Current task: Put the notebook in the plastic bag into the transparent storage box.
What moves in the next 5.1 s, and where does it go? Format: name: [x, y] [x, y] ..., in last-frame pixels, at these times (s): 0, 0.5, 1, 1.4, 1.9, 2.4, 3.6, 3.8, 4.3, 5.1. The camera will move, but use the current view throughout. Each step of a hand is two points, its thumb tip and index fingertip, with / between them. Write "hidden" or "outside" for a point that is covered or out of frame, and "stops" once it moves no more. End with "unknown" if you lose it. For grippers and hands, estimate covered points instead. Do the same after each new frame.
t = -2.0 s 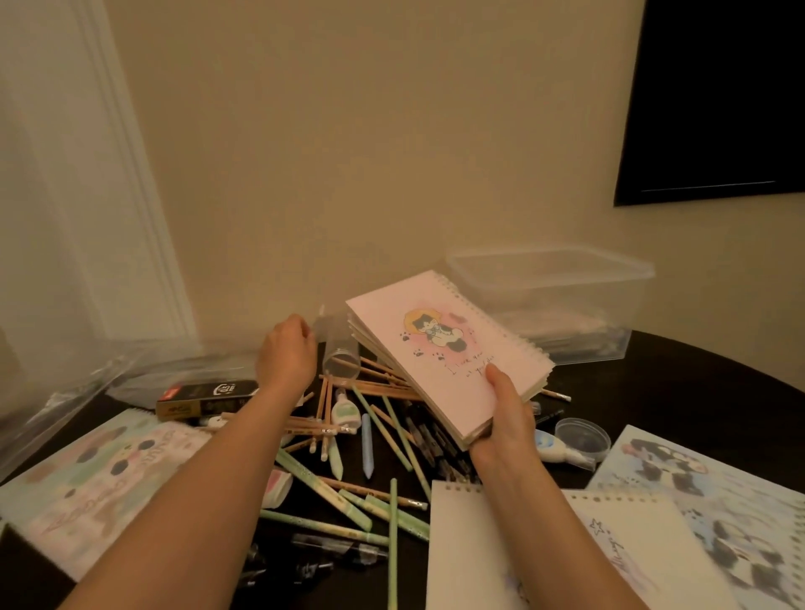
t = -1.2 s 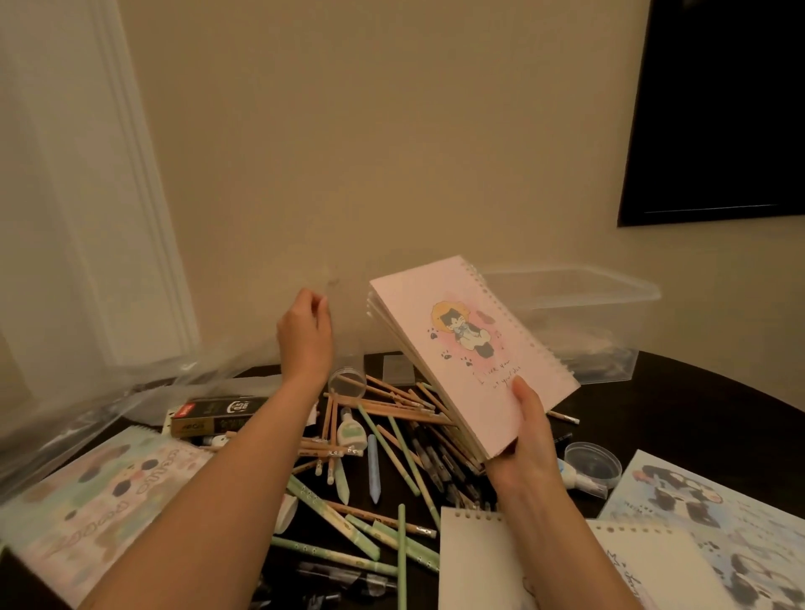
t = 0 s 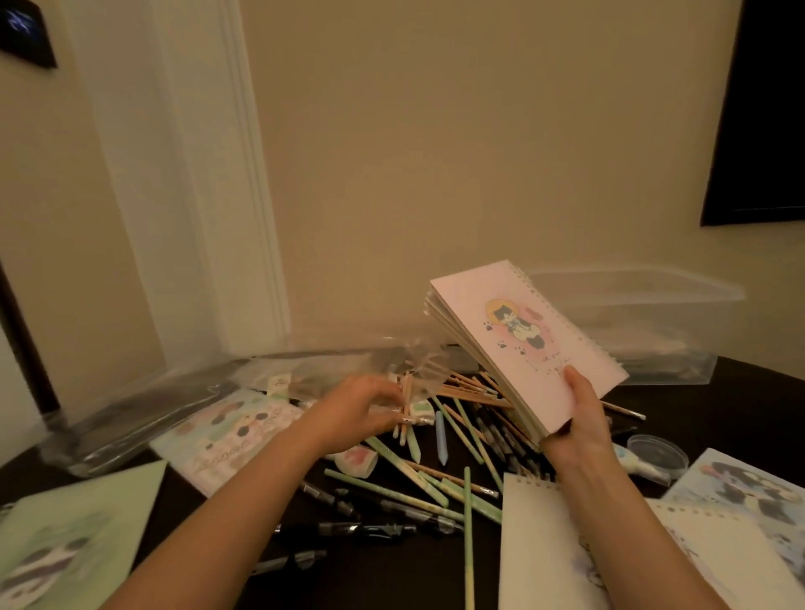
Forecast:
stack of spiral notebooks with pink cat cover: [523, 343] [502, 365] [501, 373] [501, 366] [492, 386] [500, 346] [479, 392] [483, 384] [483, 382] [468, 401]
clear plastic bag: [333, 375] [324, 381] [320, 377] [312, 375] [309, 375] [330, 386] [326, 347] [332, 339] [314, 381] [318, 378]
left hand: [403, 410]/[410, 400] [400, 373]/[399, 376] [408, 381]/[377, 340] [386, 350]/[386, 355] [371, 362]/[369, 368] [391, 388]/[387, 393] [396, 363]/[395, 371] [393, 350]/[395, 358] [387, 355]/[389, 363] [357, 368]/[347, 405]
right hand: [555, 365]/[553, 363] [536, 375]/[542, 375] [535, 381]/[542, 379] [536, 375]/[541, 375] [534, 384]/[531, 385] [548, 361]/[536, 357] [521, 383]/[515, 387] [528, 375]/[527, 373] [522, 371]/[534, 358] [511, 396]/[509, 395]

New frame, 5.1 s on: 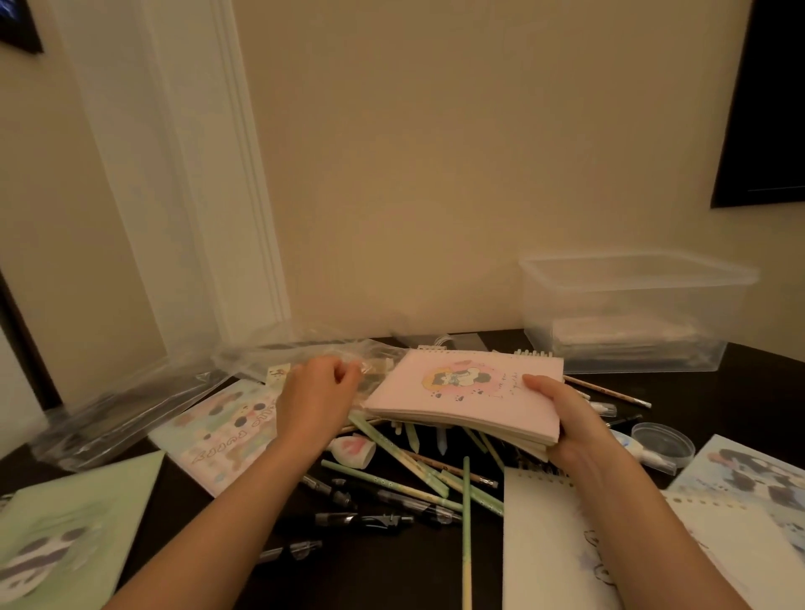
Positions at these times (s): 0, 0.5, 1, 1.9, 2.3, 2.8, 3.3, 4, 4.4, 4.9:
stack of spiral notebooks with pink cat cover: [468, 390] [468, 368] [456, 358] [457, 350] [455, 340] [443, 337] [468, 320] [423, 335] [366, 372] [350, 381]
clear plastic bag: [314, 367] [317, 353] [305, 297] [357, 295] [366, 288] [370, 266] [432, 295] [409, 319] [355, 361] [324, 359]
left hand: [354, 357]/[344, 394] [358, 354]/[358, 371] [363, 332]/[364, 328] [420, 338]/[416, 333] [437, 329]/[433, 342] [400, 314]/[372, 304] [444, 316]/[429, 320] [396, 319]/[395, 313] [335, 361]/[325, 355] [326, 366]/[301, 357]
right hand: [512, 383]/[510, 383] [513, 369]/[506, 369] [503, 367]/[496, 366] [500, 365]/[498, 358] [497, 360]/[496, 351] [486, 362]/[482, 350] [524, 344]/[501, 334] [479, 356]/[465, 345] [484, 355]/[491, 347] [435, 357]/[430, 369]

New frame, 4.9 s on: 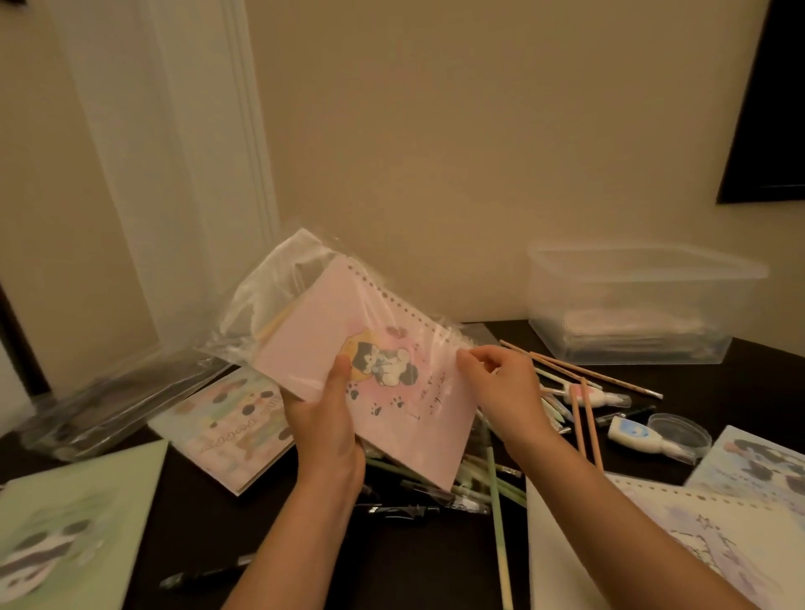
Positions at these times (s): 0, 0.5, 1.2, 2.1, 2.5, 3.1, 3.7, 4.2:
stack of spiral notebooks with pink cat cover: [371, 369] [340, 355] [330, 353] [332, 353] [333, 351] [322, 337] [329, 333] [337, 341]
clear plastic bag: [343, 346] [315, 341] [300, 343] [302, 343] [310, 340] [315, 328] [324, 328] [337, 337]
left hand: [348, 352]/[319, 343] [314, 350]/[286, 344] [301, 351]/[274, 345] [293, 350]/[287, 348] [307, 339]/[309, 333] [261, 323]/[291, 314] [312, 338]/[328, 321] [333, 349]/[333, 331]
right hand: [458, 346]/[451, 358] [425, 312]/[420, 327] [414, 313]/[409, 300] [453, 304]/[447, 296] [431, 347]/[410, 359] [418, 352]/[399, 352] [418, 358]/[398, 360] [428, 348]/[417, 350]

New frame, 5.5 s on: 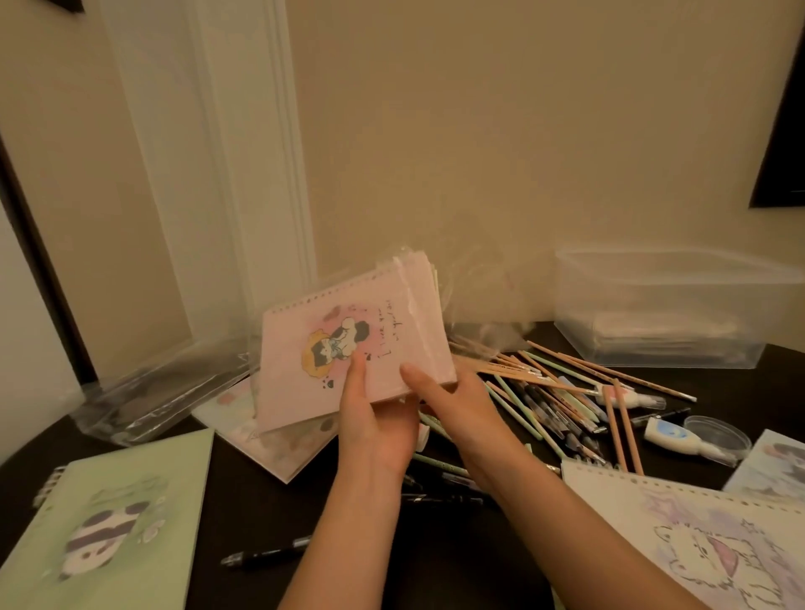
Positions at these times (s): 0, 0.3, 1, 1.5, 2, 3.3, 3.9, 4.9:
stack of spiral notebooks with pink cat cover: [353, 342] [370, 327] [487, 280] [499, 345] [472, 419] [434, 477] [483, 507] [481, 529]
clear plastic bag: [371, 335] [394, 321] [522, 274] [514, 331] [465, 407] [434, 406] [476, 464] [478, 517]
left hand: [366, 347]/[385, 334] [389, 338]/[407, 327] [389, 325]/[464, 403] [323, 317]/[341, 341] [410, 374]/[415, 391] [341, 302]/[346, 305] [366, 300]/[376, 319] [368, 398]/[369, 403]
right hand: [400, 368]/[405, 344] [428, 353]/[430, 334] [571, 283]/[578, 289] [595, 266]/[587, 276] [526, 300]/[520, 313] [523, 273]/[499, 284] [531, 289]/[531, 320] [512, 393]/[505, 396]

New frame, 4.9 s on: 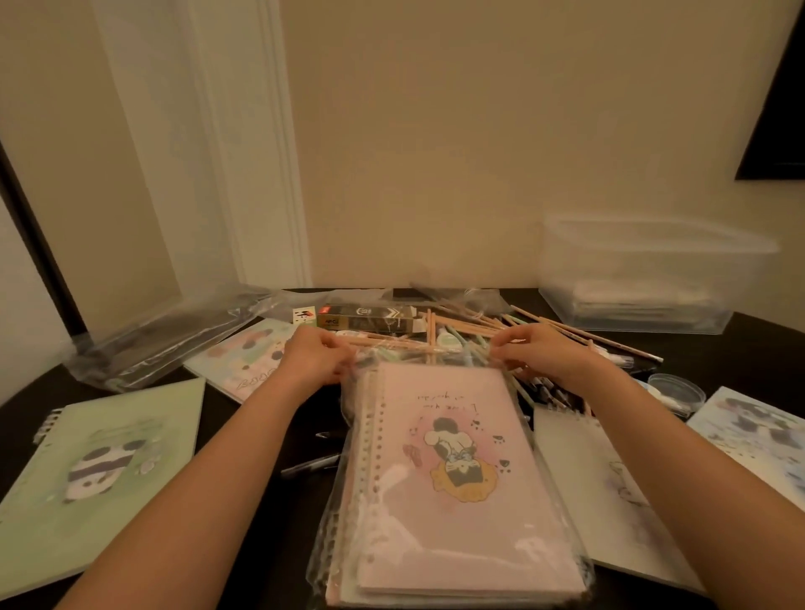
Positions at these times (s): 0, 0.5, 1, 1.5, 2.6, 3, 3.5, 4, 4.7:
stack of spiral notebooks with pink cat cover: [455, 468] [457, 469] [457, 469] [457, 469] [457, 469] [457, 469] [452, 470] [449, 478] [445, 487]
clear plastic bag: [453, 458] [453, 460] [454, 459] [453, 459] [453, 463] [454, 464] [448, 467] [445, 479] [441, 488]
left hand: [354, 352]/[354, 356] [343, 348]/[348, 353] [350, 354]/[349, 355] [345, 356]/[348, 354] [344, 353]/[352, 354] [341, 357]/[352, 364] [345, 366]/[340, 362] [344, 386]/[344, 385] [416, 395]/[355, 385]
right hand: [490, 349]/[484, 351] [486, 349]/[488, 354] [487, 350]/[483, 345] [495, 350]/[490, 344] [490, 350]/[483, 347] [502, 353]/[488, 356] [497, 364]/[492, 360] [498, 382]/[486, 371] [498, 382]/[488, 367]

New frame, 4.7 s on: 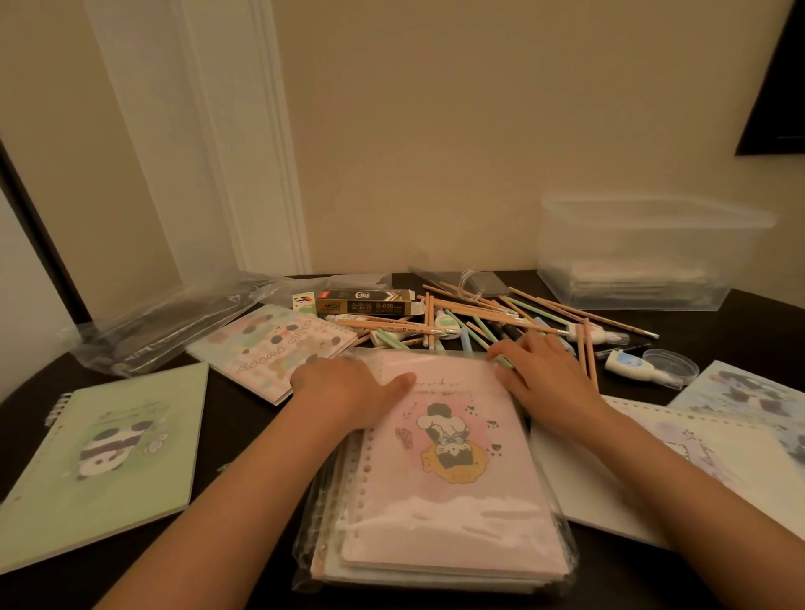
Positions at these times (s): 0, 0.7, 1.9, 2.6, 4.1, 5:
stack of spiral notebooks with pink cat cover: [443, 462] [440, 460] [426, 452] [408, 410] [397, 278] [422, 245]
clear plastic bag: [439, 462] [438, 460] [423, 453] [405, 411] [389, 276] [422, 244]
left hand: [413, 373]/[354, 366] [416, 379]/[351, 382] [392, 359]/[367, 374] [369, 310]/[358, 327] [344, 147]/[304, 166] [504, 267]/[466, 186]
right hand: [493, 359]/[483, 346] [444, 367]/[470, 375] [484, 375]/[486, 376] [479, 340]/[477, 330] [506, 192]/[485, 171] [488, 198]/[489, 206]

